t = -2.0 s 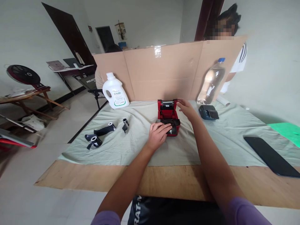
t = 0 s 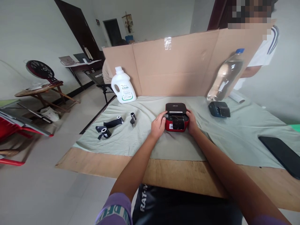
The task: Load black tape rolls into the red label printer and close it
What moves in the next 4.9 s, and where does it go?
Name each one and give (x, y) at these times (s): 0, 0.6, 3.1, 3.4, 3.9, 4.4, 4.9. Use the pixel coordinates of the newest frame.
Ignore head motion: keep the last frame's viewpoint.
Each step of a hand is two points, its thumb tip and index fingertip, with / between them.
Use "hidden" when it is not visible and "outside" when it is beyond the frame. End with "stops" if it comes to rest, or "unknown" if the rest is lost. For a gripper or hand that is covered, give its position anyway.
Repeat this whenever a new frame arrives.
red label printer: (176, 118) (176, 118) (128, 103) stops
dark blue label printer: (219, 109) (219, 109) (219, 109) (219, 109) (219, 109) (217, 109) (201, 112)
left hand: (164, 118)/(167, 112) (163, 117)/(167, 113) (126, 109)/(125, 102) (124, 108)/(120, 100) (170, 129)/(170, 121) (174, 131)/(173, 125) (173, 130)/(173, 123)
right hand: (186, 112)/(184, 109) (186, 114)/(183, 109) (128, 108)/(129, 98) (137, 110)/(135, 102) (209, 116)/(208, 115) (215, 111)/(232, 105) (196, 118)/(213, 106)

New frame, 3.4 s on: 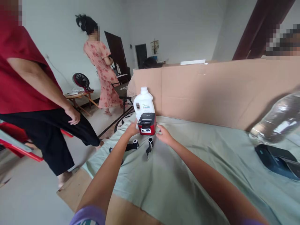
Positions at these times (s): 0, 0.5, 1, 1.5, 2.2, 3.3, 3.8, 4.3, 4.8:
dark blue label printer: (277, 161) (277, 161) (270, 156) (243, 155) (197, 162) stops
left hand: (142, 131)/(139, 120) (200, 177)/(199, 162) (206, 182)/(203, 169) (206, 181)/(204, 168) (191, 169)/(192, 157) (187, 172)/(192, 160) stops
right hand: (156, 135)/(155, 126) (267, 172)/(263, 169) (272, 163)/outside (240, 168)/(272, 158) (196, 177)/(216, 162) (217, 174)/(213, 163) stops

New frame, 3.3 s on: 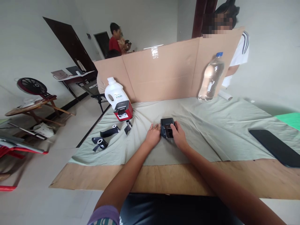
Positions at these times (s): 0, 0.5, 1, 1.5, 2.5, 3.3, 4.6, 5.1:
dark blue label printer: (167, 128) (167, 128) (167, 128) (166, 128) (170, 127) (169, 124) (171, 119) (171, 122)
black tape roll with white end: hidden hidden hidden hidden hidden (168, 123) (137, 123) (135, 122)
right hand: (172, 124)/(172, 121) (172, 124)/(173, 121) (172, 125)/(172, 122) (173, 125)/(173, 121) (176, 119)/(172, 117) (168, 125)/(167, 123) (130, 120)/(134, 114) (126, 122)/(128, 121)

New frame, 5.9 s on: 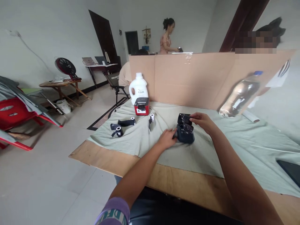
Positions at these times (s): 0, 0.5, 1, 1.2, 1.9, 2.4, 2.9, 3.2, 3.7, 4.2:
dark blue label printer: (185, 133) (189, 132) (190, 133) (190, 132) (190, 133) (188, 133) (187, 134) (187, 134) (189, 133) (233, 119)
thin black tape roll: (186, 119) (185, 127) (184, 127) (184, 127) hidden hidden hidden hidden hidden hidden
left hand: (177, 138)/(178, 129) (176, 137)/(182, 127) (176, 138)/(186, 132) (176, 139)/(186, 132) (177, 138)/(186, 134) (177, 137)/(185, 135) (175, 136)/(183, 129) (176, 137)/(182, 129) (184, 142)/(186, 131) (224, 128)/(227, 118)
right hand: (188, 120)/(189, 118) (187, 125)/(185, 123) (188, 128)/(187, 126) (188, 128)/(187, 126) (187, 128)/(184, 123) (188, 129)/(186, 124) (187, 129)/(186, 124) (187, 129)/(186, 124) (191, 127)/(187, 125) (242, 116)/(233, 114)

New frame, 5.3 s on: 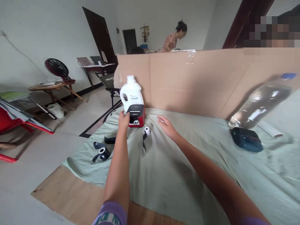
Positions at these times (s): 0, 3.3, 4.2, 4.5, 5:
red label printer: (136, 116) (192, 150) stops
left hand: (127, 113)/(124, 111) (185, 160)/(185, 151) (184, 159)/(184, 152) (183, 157)/(183, 151) (183, 149)/(179, 144)
right hand: (156, 122)/(156, 117) (195, 167)/(210, 145) (195, 167)/(207, 146) stops

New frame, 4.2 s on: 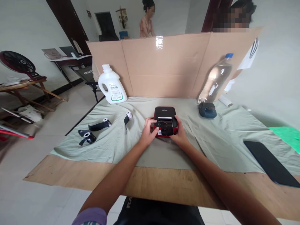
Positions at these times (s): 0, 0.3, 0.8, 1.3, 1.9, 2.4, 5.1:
red label printer: (165, 122) (165, 123) (165, 123) (164, 123) (164, 124) (163, 123) (160, 113)
left hand: (157, 128)/(157, 123) (156, 126)/(156, 122) (156, 121)/(154, 118) (157, 122)/(155, 119) (155, 121)/(155, 122) (155, 120)/(155, 122) (152, 118)/(154, 118)

